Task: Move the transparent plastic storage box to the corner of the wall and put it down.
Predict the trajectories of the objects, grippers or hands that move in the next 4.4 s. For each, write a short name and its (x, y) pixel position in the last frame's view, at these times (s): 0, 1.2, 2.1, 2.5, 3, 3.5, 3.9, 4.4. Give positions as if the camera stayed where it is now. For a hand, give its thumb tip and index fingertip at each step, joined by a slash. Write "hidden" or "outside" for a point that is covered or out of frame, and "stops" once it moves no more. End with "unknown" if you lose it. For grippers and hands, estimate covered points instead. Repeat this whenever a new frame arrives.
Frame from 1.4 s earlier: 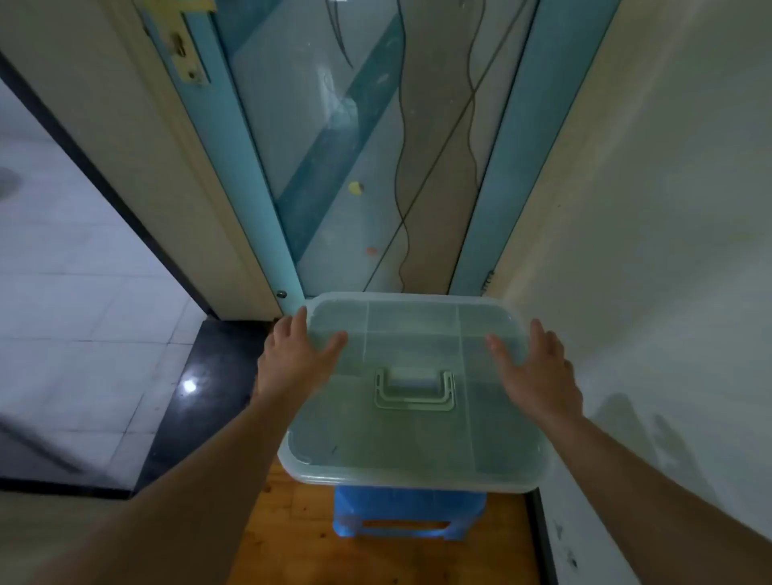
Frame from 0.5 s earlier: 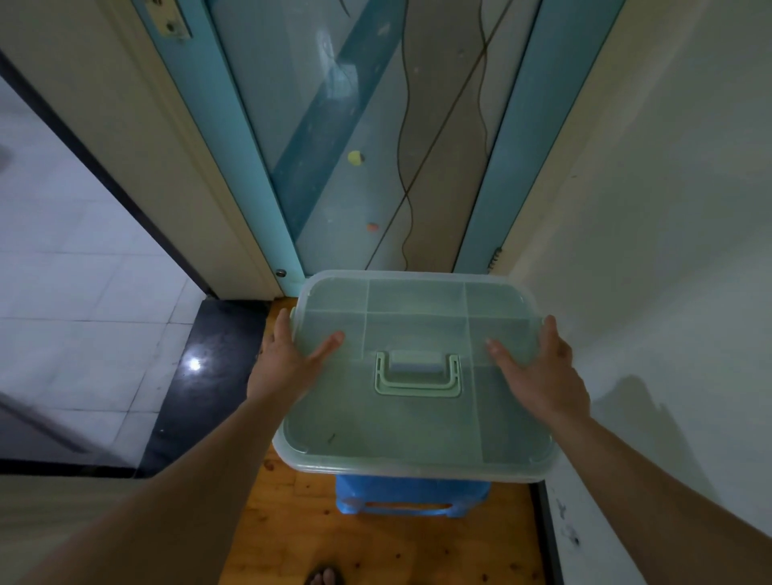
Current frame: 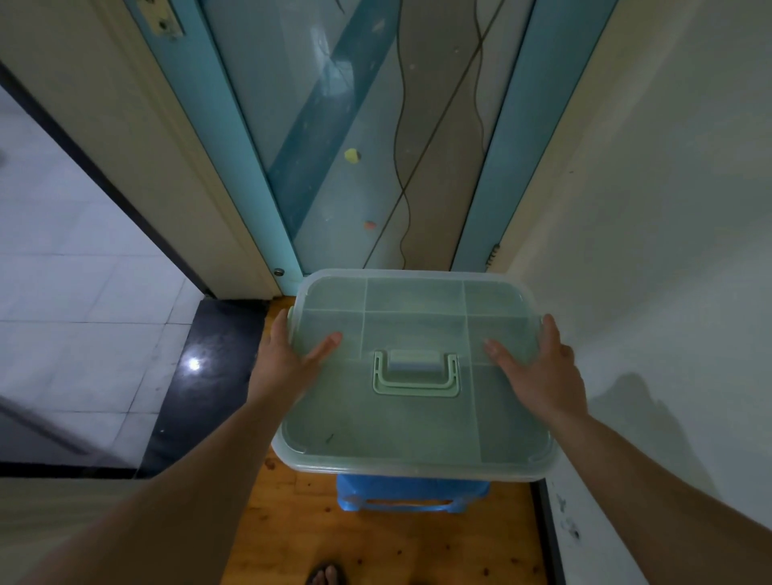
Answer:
translucent plastic storage box with green lid: (415, 375) (426, 354) (467, 378) (496, 412) (395, 531) outside hidden hidden
left hand: (341, 332)/(295, 309) (305, 295)/(256, 277) (198, 260)/(159, 235) (118, 265)/(77, 234) outside unknown
right hand: (485, 341)/(541, 314) (533, 294)/(577, 275) (704, 238)/(694, 203) outside/(755, 171) (739, 230)/(683, 175) (610, 389)/(577, 242) unknown

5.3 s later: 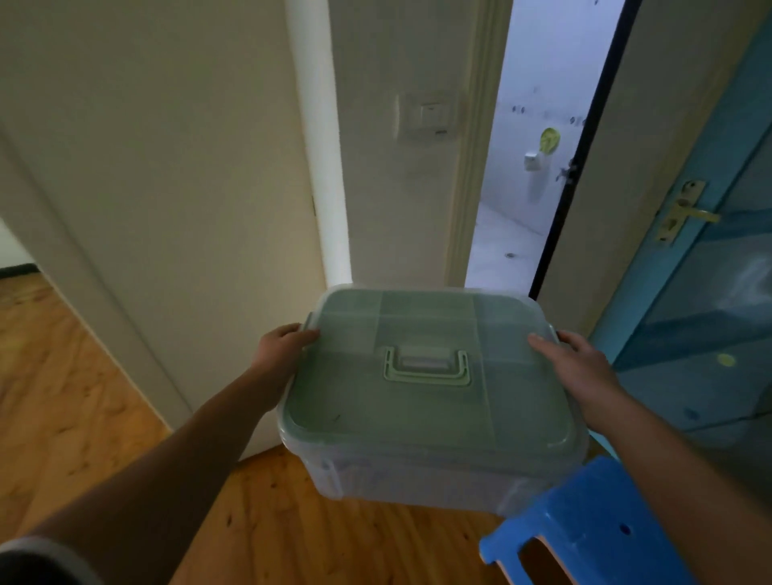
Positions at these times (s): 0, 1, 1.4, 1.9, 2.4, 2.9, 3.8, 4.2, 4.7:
translucent plastic storage box with green lid: (428, 387) (229, 394) (138, 405) (61, 419) (31, 403) outside outside outside outside
left hand: (316, 330)/(316, 330) (74, 367)/(84, 368) outside outside outside outside outside outside outside
right hand: (530, 331)/(543, 328) (322, 316)/(346, 310) (238, 319)/(259, 313) (158, 324)/(185, 317) (117, 307)/(144, 300) (77, 303)/(109, 297) outside/(4, 289) outside outside

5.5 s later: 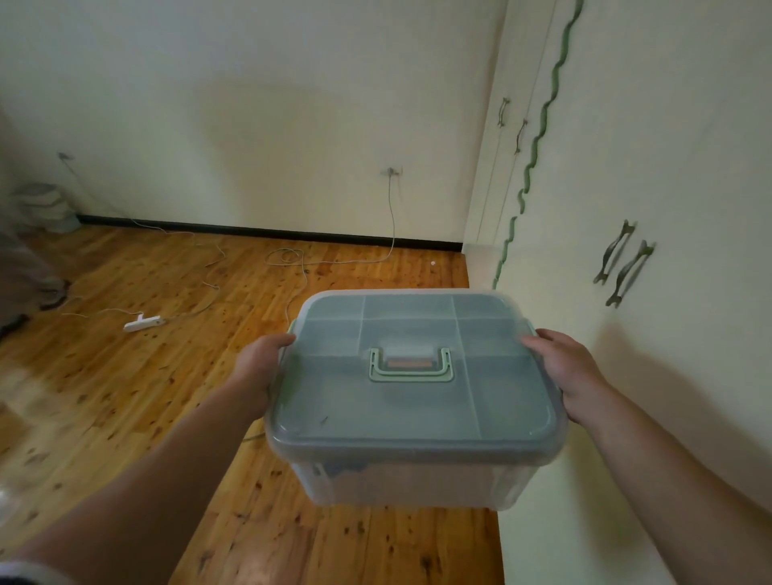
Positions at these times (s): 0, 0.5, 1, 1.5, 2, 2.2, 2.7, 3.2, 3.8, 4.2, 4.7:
translucent plastic storage box with green lid: (413, 388) (386, 309) (402, 269) (425, 230) (425, 207) (422, 195) (419, 177) (433, 166) (438, 156) (433, 147) (433, 144)
left hand: (296, 338)/(297, 345) (294, 259)/(300, 266) (328, 235)/(329, 234) (361, 204)/(361, 202) (370, 184)/(368, 185) (370, 173)/(367, 174) (373, 155)/(371, 157) (390, 147)/(389, 150) (398, 140)/(395, 144) (398, 133)/(396, 135) (400, 131)/(399, 133)
right hand: (516, 336)/(522, 332) (477, 276)/(494, 274) (475, 240)/(487, 242) (487, 203)/(495, 205) (479, 182)/(489, 184) (473, 170)/(483, 173) (464, 158)/(473, 161) (473, 150)/(478, 153) (474, 140)/(479, 142) (468, 134)/(474, 136) (465, 132)/(471, 134)

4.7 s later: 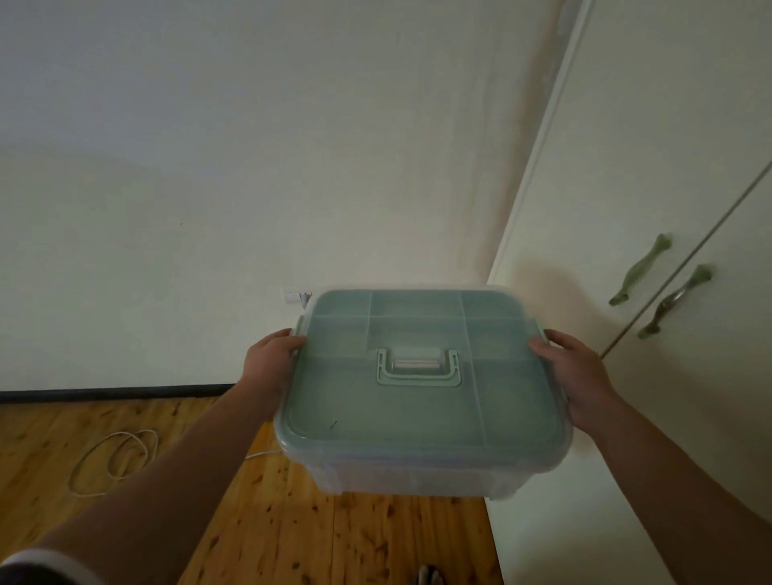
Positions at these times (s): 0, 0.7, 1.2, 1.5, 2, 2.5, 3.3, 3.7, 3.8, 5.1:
translucent plastic storage box with green lid: (421, 384) (420, 331) (412, 325) (409, 330) (410, 354) (407, 378) (407, 404) stops
left hand: (302, 341)/(302, 333) (326, 296)/(323, 291) (333, 295)/(332, 291) (336, 301)/(333, 296) (349, 330)/(348, 323) (353, 360)/(352, 349) (361, 389)/(358, 383) stops
right hand: (526, 340)/(537, 329) (499, 290)/(507, 283) (482, 291)/(493, 286) (475, 300)/(476, 296) (466, 324)/(468, 319) (455, 355)/(456, 348) (448, 383)/(448, 377) (444, 389)/(445, 382) stops

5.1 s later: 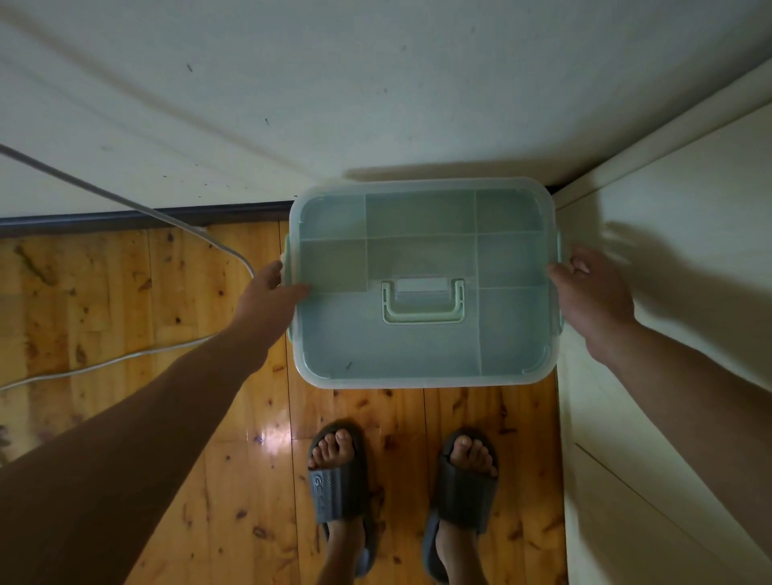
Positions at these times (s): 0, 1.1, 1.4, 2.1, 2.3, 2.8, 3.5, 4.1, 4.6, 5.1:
left hand: (306, 284)/(297, 258) (219, 236)/(201, 165) (56, 176)/(44, 69) unknown
right hand: (549, 263)/(547, 260) (560, 215)/(583, 172) (658, 154)/(676, 72) unknown

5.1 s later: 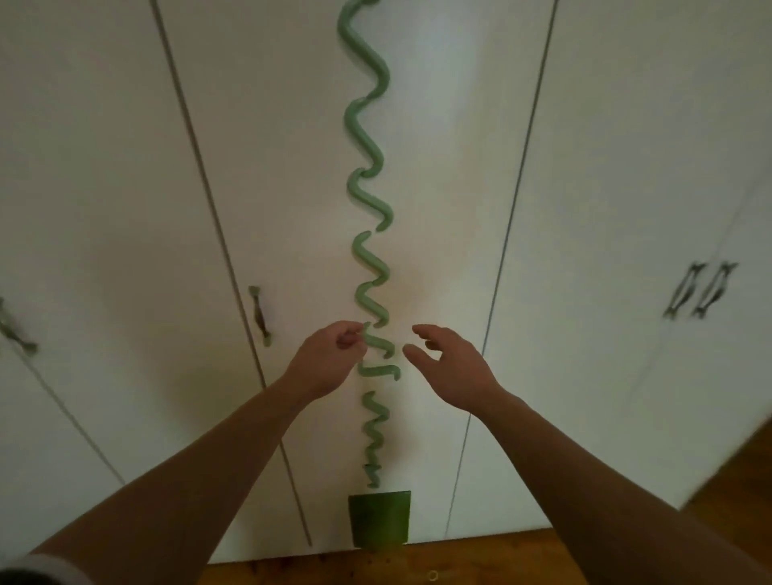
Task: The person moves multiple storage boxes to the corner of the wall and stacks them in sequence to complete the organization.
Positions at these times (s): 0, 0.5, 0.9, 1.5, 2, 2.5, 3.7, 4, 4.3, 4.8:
left hand: (365, 343)/(363, 327) (523, 353)/(520, 336) (687, 388)/(686, 373) outside outside outside outside outside outside outside
right hand: (405, 344)/(411, 324) (569, 363)/(572, 347) (743, 408)/(753, 395) outside outside outside outside outside outside outside

